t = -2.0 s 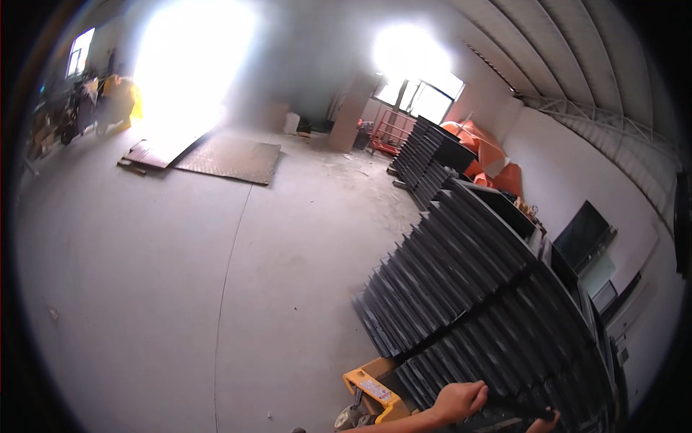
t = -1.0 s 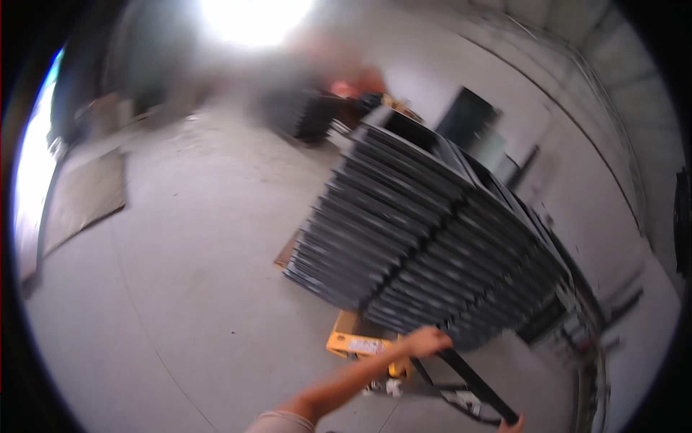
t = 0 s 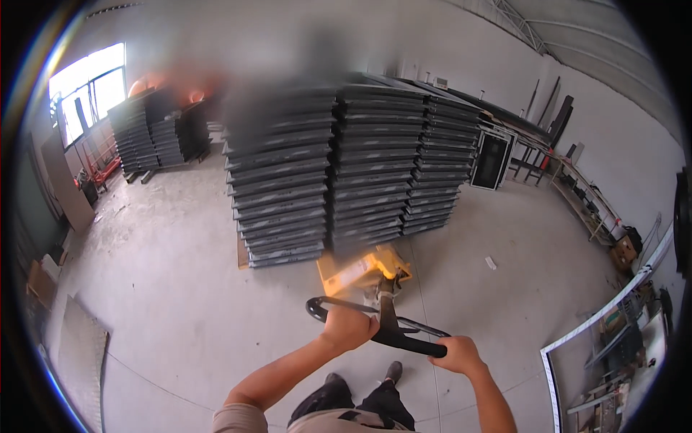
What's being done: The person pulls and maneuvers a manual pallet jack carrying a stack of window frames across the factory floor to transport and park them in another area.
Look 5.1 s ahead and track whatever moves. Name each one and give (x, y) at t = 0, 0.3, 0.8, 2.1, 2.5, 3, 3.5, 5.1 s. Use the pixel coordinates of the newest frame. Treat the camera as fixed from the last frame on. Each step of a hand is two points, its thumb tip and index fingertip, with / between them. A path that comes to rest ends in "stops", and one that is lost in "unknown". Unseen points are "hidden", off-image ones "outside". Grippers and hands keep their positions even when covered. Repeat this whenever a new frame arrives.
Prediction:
yellow manual pallet jack: (375, 273) (357, 292) (334, 316) outside outside hidden hidden hidden
stack of dark gray window frames: (359, 168) (341, 180) (318, 188) (211, 348) (168, 412) hidden hidden hidden
left hand: (372, 320)/(356, 328) (343, 343)/(331, 349) (308, 368)/(300, 370) outside outside unknown
right hand: (430, 358)/(439, 351) (407, 380)/(413, 375) (375, 412)/(383, 406) outside outside unknown

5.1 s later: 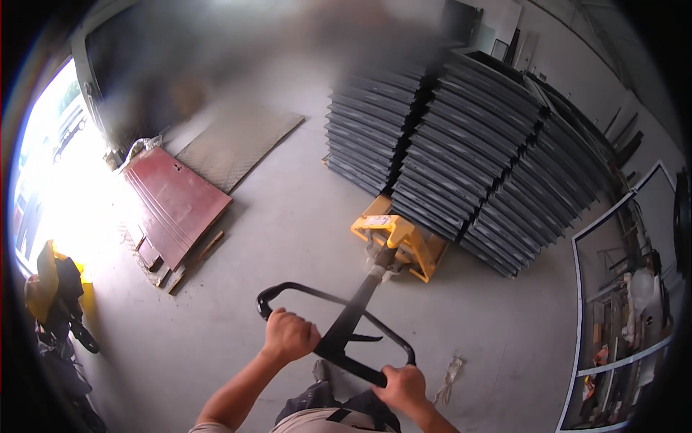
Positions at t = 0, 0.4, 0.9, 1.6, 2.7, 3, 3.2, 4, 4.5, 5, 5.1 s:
yellow manual pallet jack: (394, 240) outside hidden outside outside outside outside outside outside outside outside
stack of dark gray window frames: (460, 157) (524, 420) hidden outside (521, 359) (511, 361) (489, 380) outside outside outside outside
left hand: (315, 324)/(305, 333) outside unknown
right hand: (378, 380)/(391, 375) outside unknown

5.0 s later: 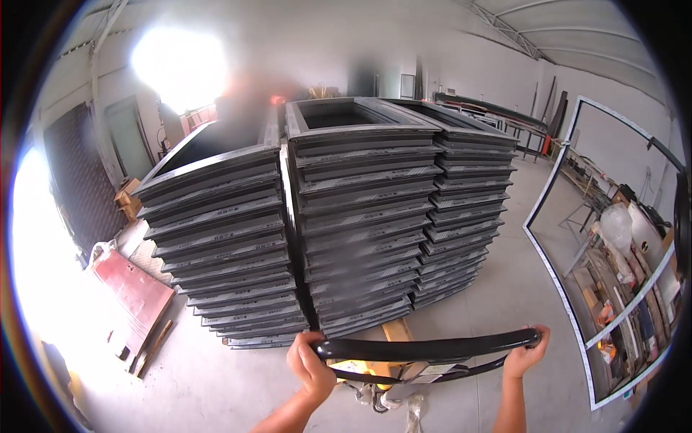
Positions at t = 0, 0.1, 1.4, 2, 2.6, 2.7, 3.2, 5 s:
yellow manual pallet jack: (376, 369) (382, 368) (341, 408) (346, 412) (342, 411) (339, 408) (325, 392) (244, 301)
stack of dark gray window frames: (346, 216) (352, 220) (315, 271) (327, 288) (322, 293) (322, 284) (311, 290) (250, 237)
left hand: (305, 343)/(322, 341) (312, 353)/(327, 349) (320, 368)/(324, 363) (292, 368)/(299, 359) (287, 368)/(294, 364) (290, 369)/(298, 366) (284, 388)/(297, 388) (250, 253)/(262, 255)
right hand: (525, 329)/(532, 329) (524, 320)/(531, 320) (500, 284)/(502, 282) (489, 288)/(494, 285) (480, 289)/(491, 281) (481, 294)/(491, 288) (427, 295)/(428, 291) (302, 276)/(307, 274)

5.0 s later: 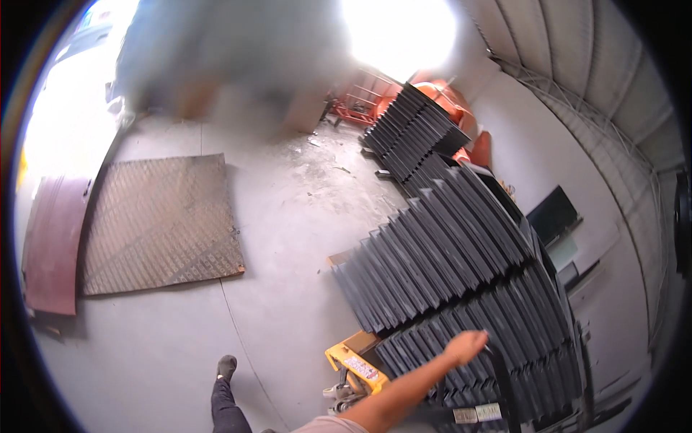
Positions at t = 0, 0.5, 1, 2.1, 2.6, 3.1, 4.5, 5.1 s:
yellow manual pallet jack: (359, 370) (364, 356) (385, 354) (491, 361) (491, 357) (492, 365) (361, 319) (356, 310)
stack of dark gray window frames: (470, 309) (455, 301) (462, 295) (528, 312) (527, 314) (535, 320) (445, 285) (426, 280)
left hand: (486, 335)/(479, 344) (510, 364)/(508, 365) (504, 358)/(499, 368) (492, 389)/(488, 384) (512, 383)/(495, 396) (486, 369)/(474, 377) (453, 295)/(450, 301) (454, 292)/(454, 295)
right hand: (505, 395)/(509, 396) (495, 381)/(504, 384) (522, 397)/(518, 398) (523, 356)/(522, 361) (522, 347)/(521, 353) (520, 348)/(518, 354) (481, 348)/(478, 353) (461, 317)/(461, 321)

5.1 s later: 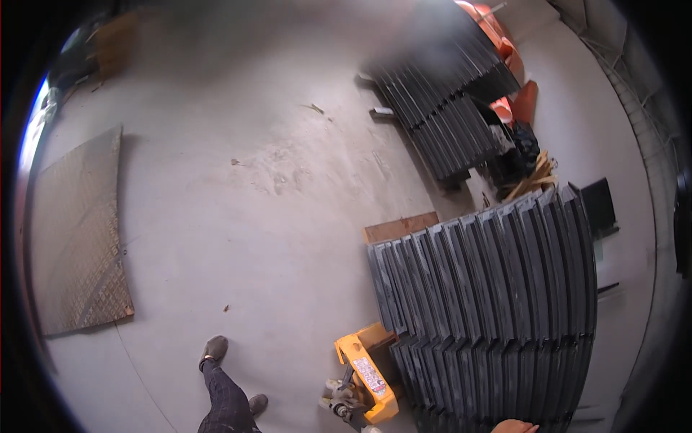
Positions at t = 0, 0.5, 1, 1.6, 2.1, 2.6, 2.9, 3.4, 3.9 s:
yellow manual pallet jack: (365, 378) (375, 374) (372, 377) (376, 375) (382, 376) (390, 380) (393, 400) (396, 401) (401, 399)
stack of dark gray window frames: (492, 336) (505, 330) (505, 325) (497, 325) (500, 327) (522, 336) (544, 378) (549, 399) (546, 394)
left hand: outside outside/(527, 432) outside/(522, 432) (529, 427)/(525, 426) outside (517, 422)/(509, 423) (516, 401)/(510, 402) (516, 388)/(507, 385) (516, 388)/(508, 383)
right hand: (517, 409)/(514, 411) (521, 431)/(518, 430) (502, 429)/(501, 431) (510, 432)/outside (513, 430)/(509, 432) outside outside outside outside

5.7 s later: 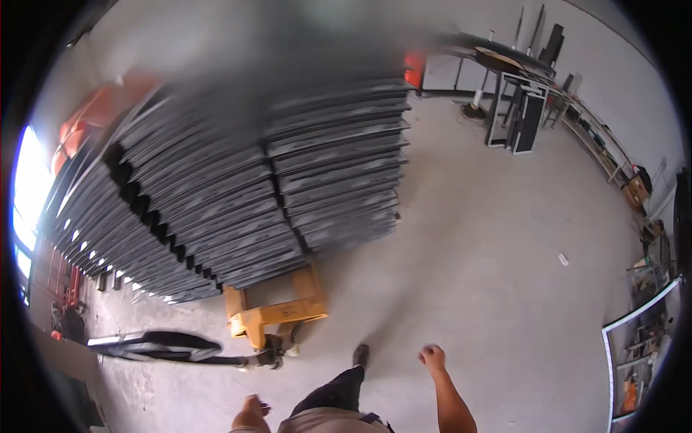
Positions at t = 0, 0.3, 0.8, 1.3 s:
left hand: (251, 388)/(258, 392) (376, 294)/(373, 298) (436, 269)/(421, 275) (421, 212)/(421, 219)
right hand: (422, 357)/(421, 358) (461, 412)/(462, 416) (500, 321)/(499, 324) (511, 231)/(512, 236)

